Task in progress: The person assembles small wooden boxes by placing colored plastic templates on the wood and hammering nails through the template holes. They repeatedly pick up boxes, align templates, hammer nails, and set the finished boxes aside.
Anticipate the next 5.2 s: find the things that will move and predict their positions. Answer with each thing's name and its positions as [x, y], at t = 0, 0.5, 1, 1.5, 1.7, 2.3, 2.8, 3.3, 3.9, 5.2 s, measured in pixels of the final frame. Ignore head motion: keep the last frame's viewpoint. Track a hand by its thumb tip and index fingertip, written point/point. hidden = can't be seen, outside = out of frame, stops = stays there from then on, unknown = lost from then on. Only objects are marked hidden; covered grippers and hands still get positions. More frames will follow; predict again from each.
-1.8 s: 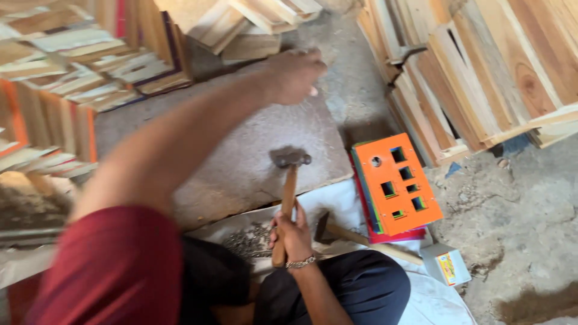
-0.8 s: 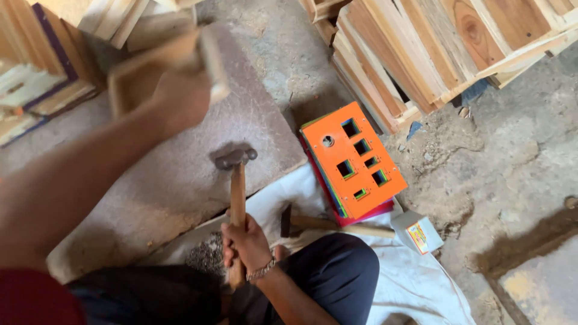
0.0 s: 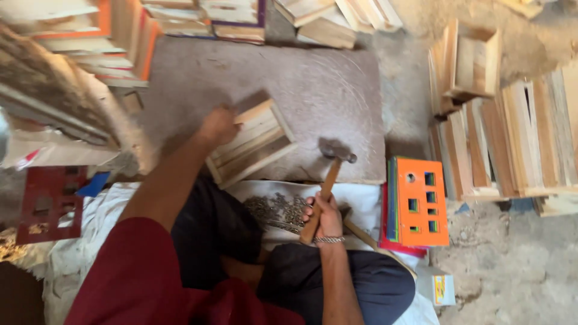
ball-peen hammer with wooden handle: [327, 185] [313, 175] [307, 130] [274, 180] [232, 121] [279, 163] [349, 170] [343, 161] stops
small open wooden box: [252, 143] [255, 108] [253, 114] [264, 104] [279, 106] [285, 117] [275, 141] [278, 137] [278, 140] [278, 133]
orange plastic template with cutouts: [422, 202] [422, 202] [422, 202] [422, 202] [422, 202] [422, 202] [422, 202] [433, 187] [340, 144] [289, 140]
left hand: [243, 123]/[236, 111] [246, 110]/[251, 97] [248, 108]/[252, 97] [240, 120]/[214, 94] [248, 118]/[239, 104] [246, 126]/[238, 106] [272, 173]/[268, 151] [273, 169]/[273, 160] [246, 128]/[240, 121] unknown
right hand: [319, 193]/[320, 188] [307, 192]/[332, 171] [307, 161]/[326, 132] [283, 211]/[304, 180] [260, 176]/[279, 144] [284, 190]/[309, 162] [344, 192]/[359, 177] [411, 202]/[420, 206] [332, 180]/[336, 170] [302, 171]/[306, 154]

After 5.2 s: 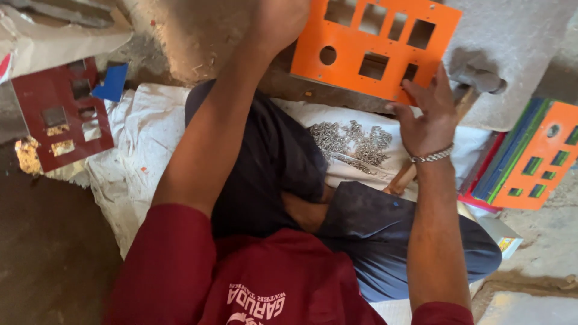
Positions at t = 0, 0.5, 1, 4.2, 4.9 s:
ball-peen hammer with wooden handle: [463, 107] [463, 107] [463, 107] [463, 107] [456, 129]
orange plastic template with cutouts: [375, 43] [381, 44] [367, 44] [373, 49] outside
right hand: [388, 107]/[406, 84] [396, 104]/[407, 81] [393, 105]/[406, 79] [393, 109]/[425, 89] [420, 155]/[451, 149]

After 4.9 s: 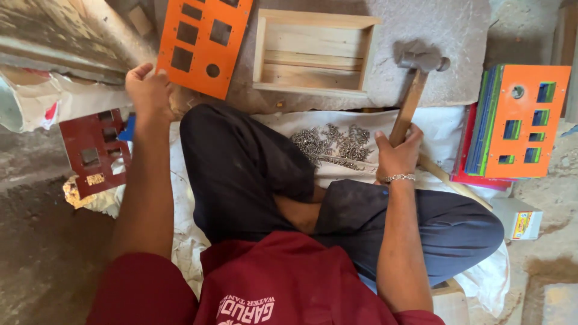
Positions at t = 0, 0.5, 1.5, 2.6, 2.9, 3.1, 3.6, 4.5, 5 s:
ball-peen hammer with wooden handle: [409, 104] [412, 97] [351, 75] [378, 65] [367, 74] [396, 98] [416, 138] [407, 161] [390, 173]
small open wooden box: [314, 52] [319, 53] [359, 6] [351, 9] [352, 6] outside [324, 33] [315, 42] [333, 18]
left hand: [162, 68]/[141, 59] [347, 25]/[342, 0] [319, 32]/[303, 11] [319, 32]/[301, 9] [318, 33]/[300, 7] [318, 30]/[300, 2] [334, 35]/[338, 11] [300, 49]/[285, 1] [303, 29]/[283, 1]
right hand: [379, 131]/[410, 122] [406, 110]/[402, 99] [337, 136]/[374, 86] [344, 132]/[370, 89] [339, 135]/[361, 93] [359, 154]/[397, 110] [385, 175]/[424, 138] [377, 183]/[419, 147] [361, 202]/[403, 169]

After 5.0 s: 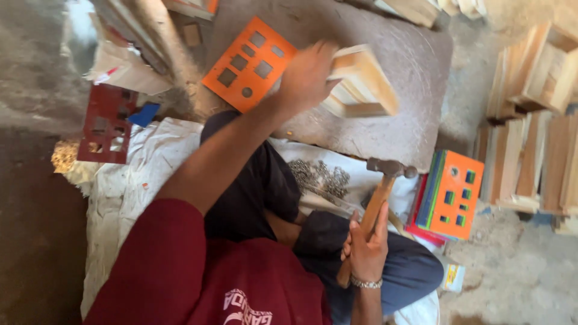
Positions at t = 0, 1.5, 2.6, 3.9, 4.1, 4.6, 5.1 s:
ball-peen hammer with wooden handle: [375, 206] [391, 175] [406, 182] [384, 197] [378, 199] [367, 199] [436, 152]
small open wooden box: [359, 83] [369, 85] [366, 96] [372, 105] [360, 87] [355, 79] [357, 87]
left hand: [338, 83]/[332, 60] [344, 119]/[333, 78] [354, 85]/[373, 82] [361, 100]/[372, 93] [366, 94]/[372, 73] [354, 89]/[354, 63] [347, 102]/[350, 73]
right hand: [353, 223]/[386, 203] [360, 206]/[399, 181] [371, 209]/[409, 188] [357, 211]/[393, 194] [352, 214]/[386, 197] [344, 212]/[376, 194] [391, 186]/[435, 168]

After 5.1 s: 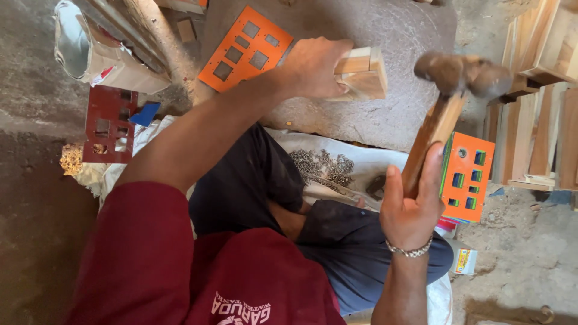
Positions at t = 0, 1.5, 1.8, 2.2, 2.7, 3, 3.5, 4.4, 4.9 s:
ball-peen hammer with wooden handle: [433, 131] [417, 149] [402, 167] [389, 156] [381, 152] [381, 152] [380, 156] [394, 144] [394, 144]
small open wooden box: [354, 75] [361, 87] [361, 89] [336, 79] [336, 79] [336, 79] [336, 80] [470, 134] [374, 89]
orange plastic template with cutouts: [246, 51] [246, 51] [246, 51] [249, 52] [240, 46] [241, 47] [231, 58] stops
left hand: [343, 89]/[344, 60] [337, 95]/[350, 75] [339, 102]/[352, 96] [259, 85]/[252, 69] [249, 85]/[245, 73] [270, 79]/[261, 65] [301, 66]/[288, 50] [267, 142]/[262, 132] [252, 129]/[245, 131]
right hand: [391, 169]/[433, 147] [382, 180]/[422, 151] [372, 181]/[413, 162] [375, 157]/[390, 148] [360, 160]/[380, 156] [360, 162]/[381, 159] [365, 165]/[391, 159] [374, 162]/[409, 151] [343, 123]/[373, 117]

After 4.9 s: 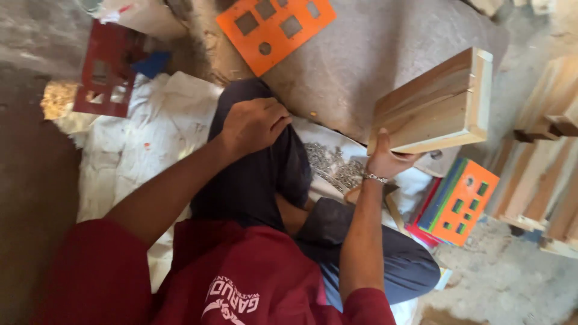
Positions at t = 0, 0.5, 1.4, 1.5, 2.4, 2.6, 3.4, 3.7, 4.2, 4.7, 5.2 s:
small open wooden box: [432, 104] [432, 107] [373, 95] [373, 93] [391, 99] [385, 91] [383, 86] stops
orange plastic template with cutouts: [275, 25] [275, 25] [285, 16] [284, 17] [391, 101] [390, 94] [389, 83] [390, 82] [387, 88] [383, 90] [389, 99]
left hand: [287, 125]/[278, 125] [289, 125]/[279, 124] [270, 63]/outside [268, 69]/[250, 1] [343, 105]/[376, 45] [348, 62]/[351, 37] [347, 41]/[343, 41] [356, 37]/[357, 33] [355, 43]/[363, 33] [348, 38]/[349, 35] [361, 55]/[355, 53]
right hand: [384, 132]/[419, 133] [396, 135]/[429, 138] [373, 150]/[394, 138] [380, 147]/[396, 135] [387, 155]/[420, 134] [394, 146]/[415, 131] [399, 130]/[412, 115] [402, 133]/[412, 118] [403, 136]/[415, 126] [394, 138]/[406, 128] [392, 185]/[419, 173]

